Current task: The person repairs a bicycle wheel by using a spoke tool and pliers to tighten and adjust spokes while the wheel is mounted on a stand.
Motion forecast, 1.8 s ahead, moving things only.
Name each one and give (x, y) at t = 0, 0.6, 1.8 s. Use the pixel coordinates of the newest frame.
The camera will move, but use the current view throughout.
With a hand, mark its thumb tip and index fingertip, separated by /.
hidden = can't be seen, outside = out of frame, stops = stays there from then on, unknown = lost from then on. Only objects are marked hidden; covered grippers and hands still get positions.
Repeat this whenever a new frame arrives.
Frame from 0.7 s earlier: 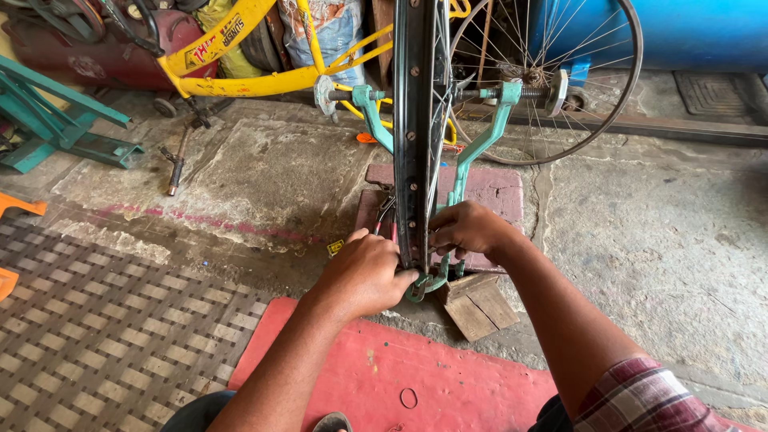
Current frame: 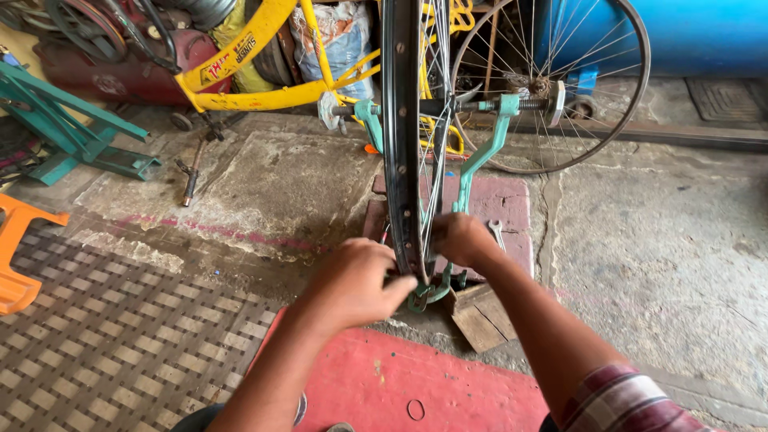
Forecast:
left hand: (410, 285)/(399, 279) (416, 279)/(418, 272) (415, 280)/(416, 278)
right hand: (433, 241)/(431, 232) (443, 227)/(439, 219) (426, 257)/(418, 247)

